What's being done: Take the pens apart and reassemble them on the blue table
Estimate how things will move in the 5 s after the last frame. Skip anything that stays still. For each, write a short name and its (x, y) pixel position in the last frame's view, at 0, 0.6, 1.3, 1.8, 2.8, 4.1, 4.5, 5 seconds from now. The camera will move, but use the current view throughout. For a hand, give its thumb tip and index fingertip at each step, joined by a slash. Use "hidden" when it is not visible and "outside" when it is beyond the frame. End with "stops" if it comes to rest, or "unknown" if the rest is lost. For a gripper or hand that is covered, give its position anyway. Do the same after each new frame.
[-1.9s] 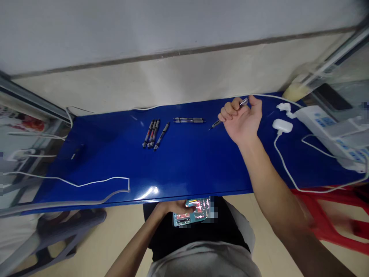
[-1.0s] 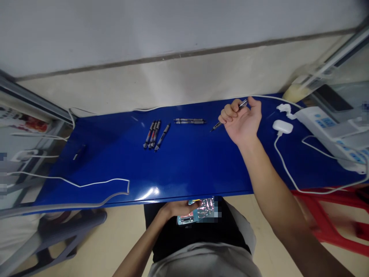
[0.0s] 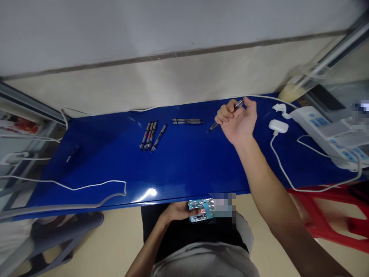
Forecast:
left hand: (201, 212)/(202, 204) (199, 208)/(201, 202) (199, 207)/(200, 200) (204, 207)/(202, 198) (206, 216)/(209, 200) (210, 217)/(215, 206) (209, 216)/(215, 206) (208, 213)/(213, 202)

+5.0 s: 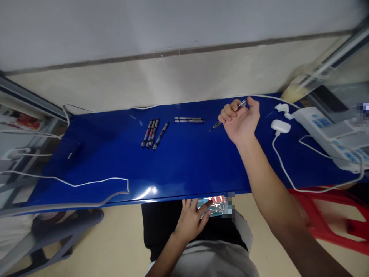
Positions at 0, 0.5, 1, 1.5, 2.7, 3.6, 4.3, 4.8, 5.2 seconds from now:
dark retractable pen: (229, 115) (229, 114) (221, 116) (208, 102) (155, 113) hidden (146, 117) stops
dark retractable pen with gray grip: (189, 121) (189, 121) (189, 121) (189, 121) (189, 121) (189, 124) (191, 130) stops
left hand: (208, 212)/(213, 200) (191, 201)/(196, 201) (185, 184)/(196, 183) (190, 125)/(200, 135) (173, 121)/(172, 121) (178, 126)/(178, 117) (189, 132)/(188, 135) stops
right hand: (252, 90)/(242, 110) (253, 89)/(243, 110) (240, 94)/(233, 114) (231, 102)/(228, 118) (189, 133)/(183, 128) (198, 128)/(195, 126) (193, 133)/(190, 134) (194, 129)/(193, 129) (194, 131)/(189, 123)

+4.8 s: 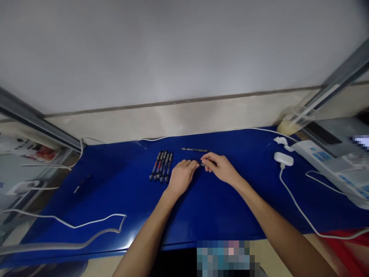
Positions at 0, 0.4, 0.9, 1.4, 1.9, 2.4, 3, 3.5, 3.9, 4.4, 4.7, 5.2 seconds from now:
dark retractable pen with gray grip: (200, 164) (199, 164) (209, 159) (221, 154) (215, 158) (216, 157) (218, 158) (217, 159) (217, 158) (213, 161) (215, 159) (216, 157)
left hand: (197, 165)/(196, 169) (196, 165)/(195, 169) (196, 165)/(193, 166) (192, 162)/(192, 162) (198, 166)/(197, 165) (186, 158)/(182, 170) (188, 159)/(182, 171) (185, 160)/(181, 171) (186, 161)/(182, 172) (186, 159)/(181, 171) stops
right hand: (202, 163)/(201, 162) (202, 165)/(197, 156) (208, 160)/(202, 156) (218, 153)/(217, 153) (206, 155)/(208, 166) (207, 156)/(208, 162) (207, 156)/(210, 164) (210, 153)/(210, 166) (208, 154)/(214, 167) (205, 163)/(204, 161) (208, 155)/(202, 157) (208, 156)/(205, 154)

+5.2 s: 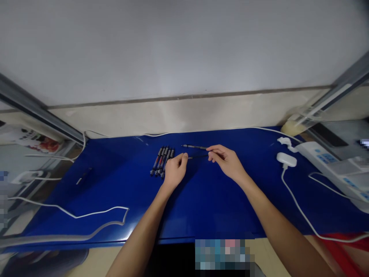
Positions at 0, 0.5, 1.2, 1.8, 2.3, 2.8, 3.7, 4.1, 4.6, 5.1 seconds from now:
dark retractable pen with gray grip: (218, 155) (217, 155) (216, 156) (209, 162) (218, 155) (215, 151) (215, 152) (205, 160) (203, 161) (202, 161)
left hand: (187, 154)/(182, 166) (186, 153)/(181, 166) (187, 154)/(184, 167) (199, 163)/(194, 167) (196, 160)/(193, 164) (196, 160)/(192, 164) (196, 160)/(192, 164) (200, 165)/(197, 163) (202, 166)/(200, 163) (200, 165)/(197, 168)
right hand: (210, 153)/(207, 151) (209, 154)/(207, 152) (209, 155)/(206, 149) (203, 165)/(199, 152) (215, 156)/(219, 155) (213, 151)/(213, 150) (212, 152)/(212, 151) (205, 160)/(204, 158) (203, 159)/(209, 168) (203, 161)/(203, 165)

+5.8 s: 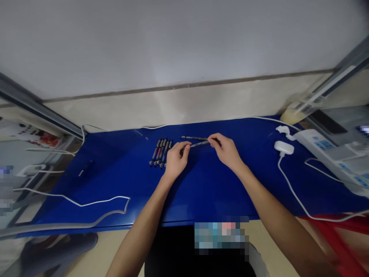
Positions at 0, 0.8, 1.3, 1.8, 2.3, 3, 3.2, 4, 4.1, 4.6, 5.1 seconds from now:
dark retractable pen with gray grip: (199, 144) (188, 147) (200, 153) (237, 137) (230, 139) (233, 139) (235, 143) stops
left hand: (190, 146)/(192, 145) (185, 141)/(186, 141) (200, 149)/(204, 140) (202, 259)/(207, 258) (204, 231)/(198, 220) (211, 238)/(209, 221) (219, 250)/(221, 228) (219, 249)/(223, 240) (219, 249)/(222, 236) (221, 251)/(224, 238) (219, 244)/(221, 230)
right hand: (210, 139)/(207, 141) (198, 152)/(197, 155) (199, 149)/(197, 157) (262, 114)/(249, 138) (251, 118)/(244, 138) (258, 117)/(247, 138) (255, 118)/(247, 138) (252, 119)/(244, 136) (252, 119)/(246, 139) stops

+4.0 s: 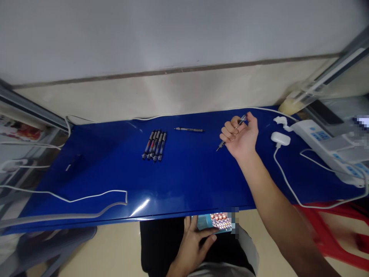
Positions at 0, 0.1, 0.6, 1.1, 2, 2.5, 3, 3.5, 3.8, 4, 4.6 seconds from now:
left hand: (213, 237)/(217, 228) (213, 237)/(216, 224) (214, 238)/(218, 226) (212, 232)/(215, 219) (208, 228)/(211, 216) (211, 231)/(216, 216) (203, 229)/(208, 218) (199, 228)/(203, 219) (198, 221)/(199, 213) (207, 215)/(205, 211) (205, 217)/(205, 209)
right hand: (251, 108)/(241, 127) (251, 108)/(243, 130) (254, 107)/(244, 130) (251, 108)/(244, 130) (252, 109)/(246, 130) (253, 109)/(246, 130) stops

